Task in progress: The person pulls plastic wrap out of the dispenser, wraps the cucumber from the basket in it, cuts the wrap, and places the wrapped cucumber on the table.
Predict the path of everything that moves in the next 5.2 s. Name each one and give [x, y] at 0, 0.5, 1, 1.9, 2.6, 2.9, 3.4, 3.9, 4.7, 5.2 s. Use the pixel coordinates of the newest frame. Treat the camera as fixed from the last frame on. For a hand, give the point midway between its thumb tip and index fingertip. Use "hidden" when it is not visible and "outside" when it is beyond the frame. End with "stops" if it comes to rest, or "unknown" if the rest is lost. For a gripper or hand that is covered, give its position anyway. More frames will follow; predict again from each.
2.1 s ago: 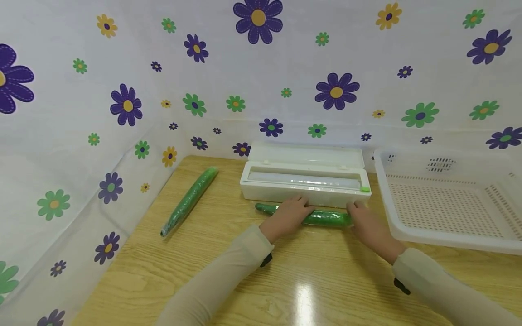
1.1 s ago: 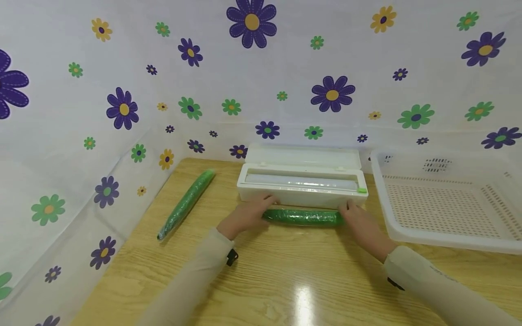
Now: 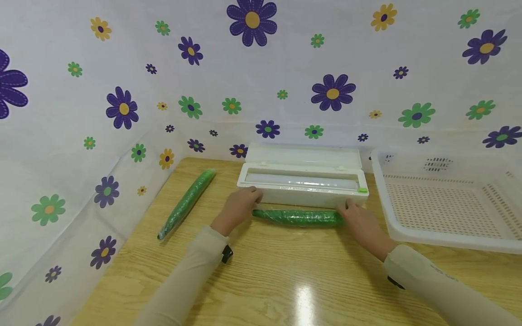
left hand: [250, 201] [249, 206] [247, 214] [249, 208] [288, 212] [290, 211] [290, 209] [290, 207] [277, 202] [278, 201]
right hand: [332, 210] [331, 210] [331, 210] [333, 210] [334, 210] [336, 209] [337, 207] [318, 210] [321, 208] [342, 210]

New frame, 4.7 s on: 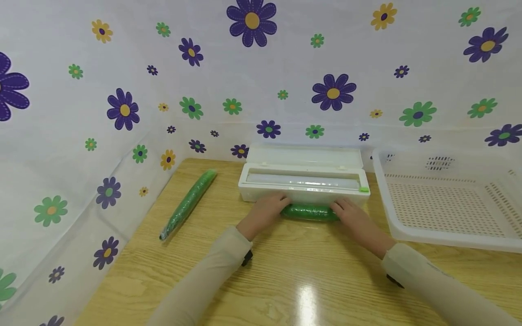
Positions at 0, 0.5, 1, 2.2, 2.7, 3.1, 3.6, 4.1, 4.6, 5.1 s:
left hand: [279, 202] [280, 201] [280, 201] [280, 201] [280, 202] [284, 206] [299, 209] stops
right hand: [322, 208] [344, 209] [340, 209] [336, 207] [328, 211] [332, 211] [332, 210] [342, 182] [337, 192] [336, 194]

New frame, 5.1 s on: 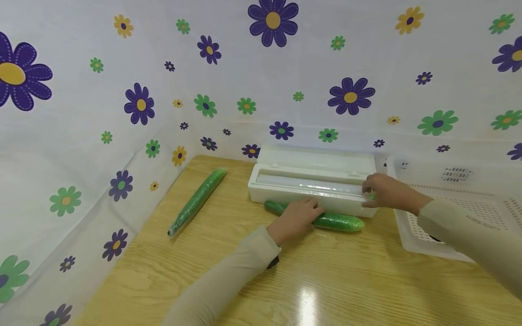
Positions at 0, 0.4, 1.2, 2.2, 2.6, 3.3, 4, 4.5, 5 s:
small green slide cutter: [373, 196] [373, 196] [373, 196] [375, 195] [372, 196] [324, 191] [324, 191] [316, 190] [312, 189]
left hand: [308, 216] [315, 209] [354, 193] [357, 195] [353, 195] [312, 190] [310, 190] [303, 189] [298, 188]

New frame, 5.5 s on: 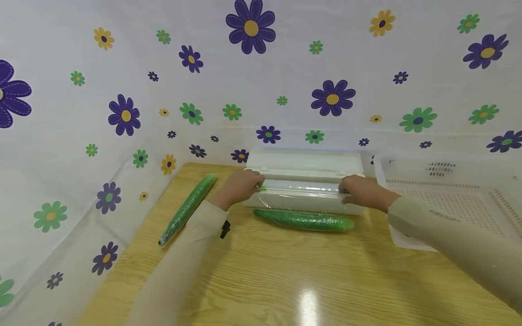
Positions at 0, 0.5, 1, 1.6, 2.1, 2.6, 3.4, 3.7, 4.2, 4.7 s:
green cucumber: [304, 221] [304, 221] [304, 221] [304, 221] [304, 221] [303, 221] [304, 227] [303, 235] stops
clear plastic wrap sheet: [304, 206] [304, 206] [304, 206] [304, 206] [304, 206] [311, 209] [311, 217] [310, 225] stops
small green slide cutter: [263, 188] [257, 188] [250, 187] [243, 186] stops
left hand: [253, 187] [246, 186] [240, 186] [233, 186] [276, 203] [291, 212] [288, 223] [289, 229] stops
right hand: [328, 198] [328, 198] [329, 198] [328, 197] [328, 195] [329, 194] [322, 223] [322, 229] stops

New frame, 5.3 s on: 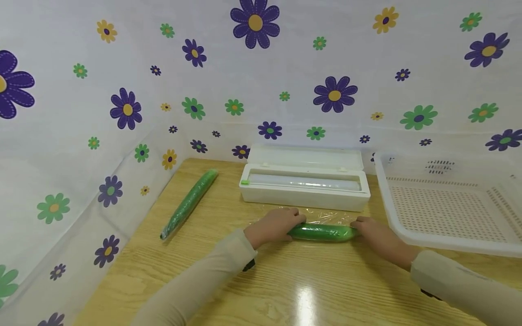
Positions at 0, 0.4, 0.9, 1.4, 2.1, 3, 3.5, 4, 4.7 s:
clear plastic wrap sheet: [312, 223] [311, 225] [314, 231] [315, 234] [312, 232] [309, 233] [305, 229] [303, 234] [304, 236]
left hand: [288, 228] [287, 228] [300, 230] [300, 234] [298, 229] [293, 227] [276, 226] [275, 230] [272, 230]
right hand: [339, 225] [332, 231] [331, 235] [336, 230] [329, 237] [320, 232] [320, 227] [315, 230] [314, 233]

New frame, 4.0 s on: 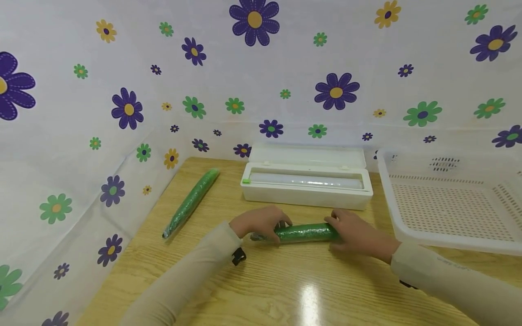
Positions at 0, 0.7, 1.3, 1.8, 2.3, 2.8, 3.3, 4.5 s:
left hand: [277, 229] [274, 229] [275, 225] [274, 228] [274, 227] [274, 226] [273, 224] [270, 221]

